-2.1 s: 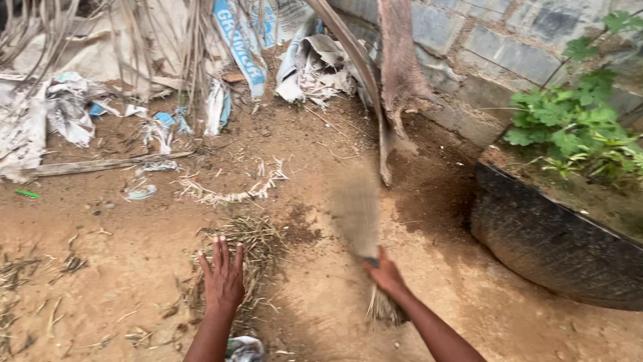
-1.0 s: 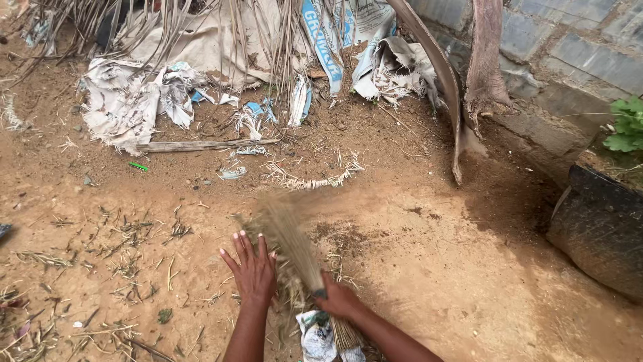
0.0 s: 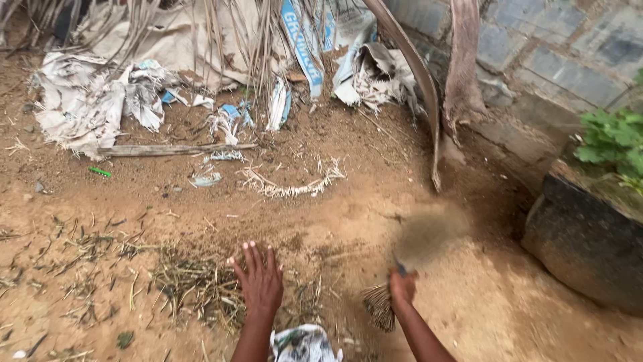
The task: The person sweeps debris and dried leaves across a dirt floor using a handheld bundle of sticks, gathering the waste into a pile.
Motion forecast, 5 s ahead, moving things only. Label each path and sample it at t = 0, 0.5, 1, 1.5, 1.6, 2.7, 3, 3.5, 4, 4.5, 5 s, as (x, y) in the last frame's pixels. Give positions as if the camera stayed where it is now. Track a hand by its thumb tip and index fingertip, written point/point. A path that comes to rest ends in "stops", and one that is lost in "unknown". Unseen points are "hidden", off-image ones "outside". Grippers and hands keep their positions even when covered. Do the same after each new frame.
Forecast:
stick bundle hand broom: (407, 259) (353, 207) (347, 212) (355, 220) (317, 235) (323, 272) (287, 260) (371, 183) (342, 240) (375, 210) (436, 193)
left hand: (280, 266)/(267, 245) (281, 265)/(268, 246) (288, 275)/(276, 257) (291, 274)/(281, 256) (289, 275)/(277, 258) (253, 267)/(239, 248) (243, 264)/(229, 245) (247, 270)/(232, 253) (297, 262)/(284, 243) (282, 257)/(279, 228) (297, 253)/(293, 228)
right hand: (389, 266)/(410, 270) (350, 224)/(364, 212) (350, 232)/(364, 211) (354, 246)/(366, 221) (340, 266)/(342, 231) (318, 290)/(329, 275) (297, 284)/(303, 251) (376, 206)/(384, 186) (358, 250)/(359, 238) (390, 232)/(394, 239) (436, 217)/(452, 199)

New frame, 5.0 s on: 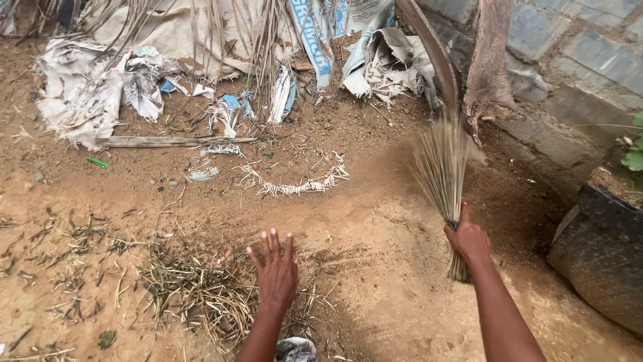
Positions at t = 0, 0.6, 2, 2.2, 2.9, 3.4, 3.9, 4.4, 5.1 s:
stick bundle hand broom: (448, 201) (330, 223) (400, 210) (359, 190) (373, 203) (338, 259) (385, 296) (478, 330) (500, 336)
left hand: (292, 259)/(289, 232) (277, 262)/(269, 238) (277, 271)/(266, 250) (276, 271)/(265, 251) (281, 269)/(272, 248) (289, 267)/(282, 244) (295, 255)/(286, 231) (353, 272)/(355, 241) (392, 290)/(386, 262)
right hand: (446, 227)/(465, 209) (317, 239)/(322, 240) (389, 210)/(394, 214) (357, 206)/(374, 195) (366, 215)/(374, 210) (340, 280)/(354, 258) (380, 307)/(400, 295) (458, 331)/(475, 337) (487, 340)/(491, 336)

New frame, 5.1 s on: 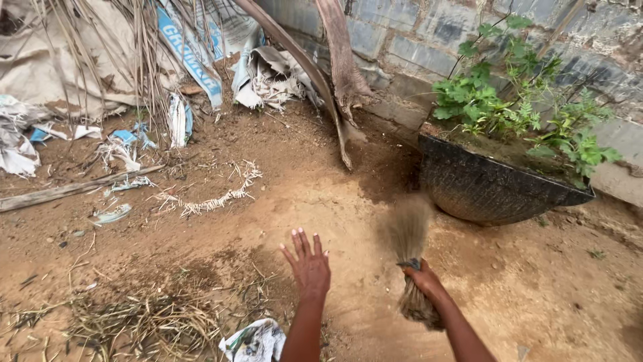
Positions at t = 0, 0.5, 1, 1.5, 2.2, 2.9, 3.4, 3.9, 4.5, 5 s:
stick bundle hand broom: (410, 257) (352, 284) (397, 298) (425, 290) (371, 293) (342, 273) (228, 323) (245, 277) (309, 281) (277, 315)
clump of dried leaves and stalks: (149, 325) (149, 325) (149, 325) (149, 325) (149, 325) (149, 325) (80, 332) outside stops
left hand: (326, 252)/(315, 232) (331, 259)/(320, 238) (370, 281)/(365, 254) (356, 282)/(349, 254) (266, 314)/(258, 285) (186, 333)/(175, 305) (158, 331)/(135, 310) outside/(69, 349) (176, 338)/(165, 308) (205, 322)/(186, 296)
right hand: (402, 264)/(405, 262) (363, 310)/(368, 282) (400, 319)/(407, 297) (409, 301)/(415, 288) (361, 306)/(377, 286) (327, 292)/(333, 279) (242, 355)/(248, 312) (234, 298)/(243, 286) (304, 302)/(307, 286) (286, 350)/(290, 328)

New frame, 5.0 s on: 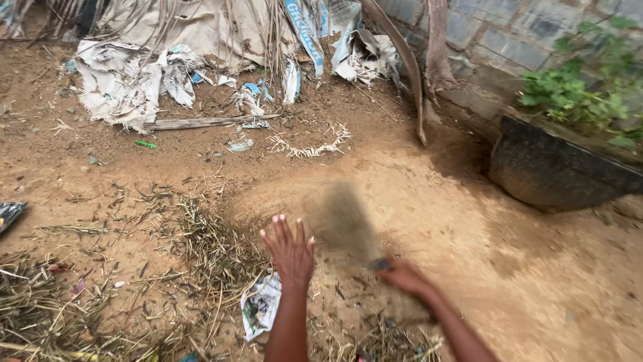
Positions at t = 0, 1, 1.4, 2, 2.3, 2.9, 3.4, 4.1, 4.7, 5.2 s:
stick bundle hand broom: (364, 247) (456, 319) (439, 332) outside outside outside (426, 333) (448, 308) (327, 309) (357, 299)
crumpled white paper: (261, 306) (261, 306) (261, 306) (261, 306) (261, 306) (261, 306) (261, 306) (261, 306) (245, 315) (245, 322)
left hand: (313, 239)/(298, 219) (401, 279)/(399, 251) (379, 273)/(387, 245) (373, 274)/(379, 249) (374, 273)/(371, 252) (375, 285)/(384, 249) (353, 280)/(369, 239) (244, 268)/(245, 241) (205, 276)/(208, 233) (205, 276)/(204, 239)
right hand: (372, 272)/(371, 261) (442, 331)/(443, 319) outside/(463, 334) outside outside outside outside/(440, 330) (464, 349)/(462, 310) (348, 338)/(353, 301) (350, 318)/(364, 297)

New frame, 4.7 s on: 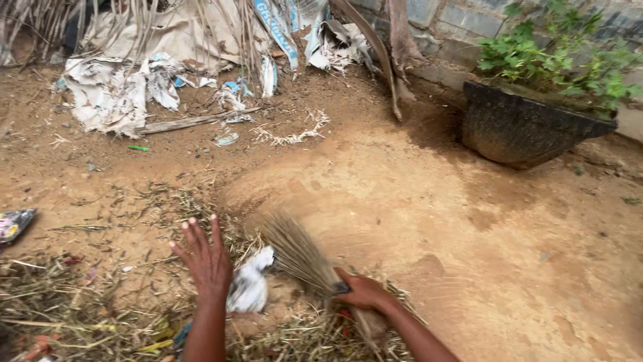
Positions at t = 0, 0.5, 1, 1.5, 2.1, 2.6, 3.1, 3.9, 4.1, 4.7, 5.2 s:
stick bundle hand broom: (321, 275) (348, 265) (341, 269) (405, 292) (439, 344) (516, 341) (379, 329) (336, 294) (445, 305) (358, 314) (356, 298)
heap of dried leaves mixed with litter: (332, 327) (332, 327) (332, 327) (332, 327) (332, 327) (332, 327) (315, 339) (290, 327) (295, 323) (291, 336) (271, 354)
left hand: (212, 252)/(211, 216) (212, 253)/(208, 222) (237, 249)/(216, 224) (308, 227)/(304, 217) (332, 239)/(298, 211) (303, 240)/(306, 238) (275, 261)/(273, 241) (249, 265)/(243, 244) (258, 263)/(253, 240) (265, 277)/(269, 235) (222, 242)/(214, 190)
right hand: (341, 295)/(344, 266) (342, 280)/(354, 264) (362, 312)/(374, 270) (431, 347)/(441, 302) outside outside outside/(406, 335) (356, 341)/(363, 299) (439, 334)/(449, 317) outside/(381, 318) outside/(401, 313)

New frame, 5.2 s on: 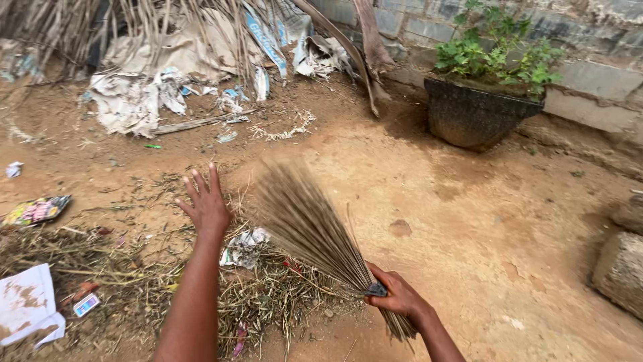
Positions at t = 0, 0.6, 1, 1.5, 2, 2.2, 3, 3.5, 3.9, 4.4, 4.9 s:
stick bundle hand broom: (332, 251) (318, 249) (303, 255) (274, 236) (289, 216) (309, 215) (405, 334) (241, 303) (289, 283) (325, 321) (408, 330)
crumpled white paper: (243, 248) (243, 248) (243, 248) (243, 248) (243, 248) (243, 248) (243, 248) (184, 241) (135, 236) (140, 231) (140, 231)
heap of dried leaves mixed with litter: (266, 292) (266, 292) (266, 292) (266, 292) (266, 292) (266, 292) (266, 292) (208, 273) (196, 301) stops
small light blue wrapper: (316, 239) (316, 239) (316, 239) (316, 239) (316, 239) (316, 239) (316, 239) (275, 224) (249, 220) stops
left hand: (221, 211)/(214, 169) (181, 191)/(198, 189) (193, 177)/(208, 175) (271, 222)/(273, 222) (218, 229)/(221, 232) (222, 242)/(231, 245) (266, 261)/(256, 242) (214, 253)/(201, 238) (203, 240)/(192, 226) (218, 249)/(206, 231) (227, 261)/(224, 239)
right hand: (368, 301)/(369, 262) (329, 278)/(339, 251) (315, 286)/(331, 256) (274, 271)/(300, 241) (270, 240)/(286, 232) (276, 243)/(318, 243) (390, 339)/(395, 353) (230, 329)/(245, 314) (279, 310)/(291, 306) (317, 346)/(335, 334) (390, 327)/(395, 334)

